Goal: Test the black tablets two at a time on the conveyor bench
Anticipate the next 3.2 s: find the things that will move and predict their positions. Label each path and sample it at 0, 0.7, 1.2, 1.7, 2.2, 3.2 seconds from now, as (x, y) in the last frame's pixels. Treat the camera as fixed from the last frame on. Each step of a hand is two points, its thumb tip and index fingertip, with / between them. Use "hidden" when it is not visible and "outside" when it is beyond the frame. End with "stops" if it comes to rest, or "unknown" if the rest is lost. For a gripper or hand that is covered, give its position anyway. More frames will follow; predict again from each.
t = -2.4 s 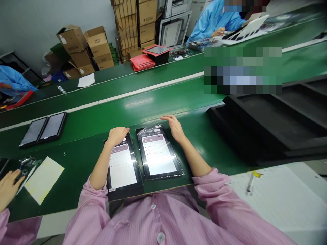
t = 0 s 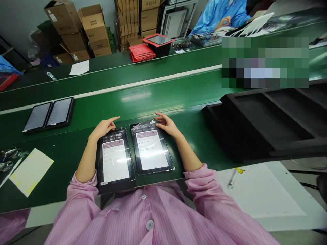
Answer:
left hand: (116, 127)/(120, 119) (122, 151)/(128, 127) (121, 147)/(128, 139) (122, 147)/(128, 138) (100, 141)/(106, 131) (131, 135)/(129, 136)
right hand: (155, 124)/(155, 113) (161, 135)/(161, 126) (161, 135)/(161, 130) (161, 135)/(160, 129) (157, 136)/(154, 130) (159, 129)/(159, 124)

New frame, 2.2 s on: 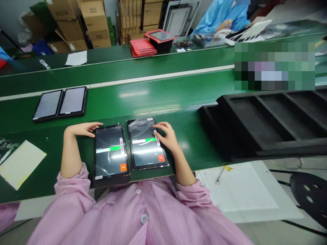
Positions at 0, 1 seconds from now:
left hand: (97, 135)/(103, 126) (129, 131)/(126, 131)
right hand: (154, 133)/(152, 127) (156, 126)/(157, 122)

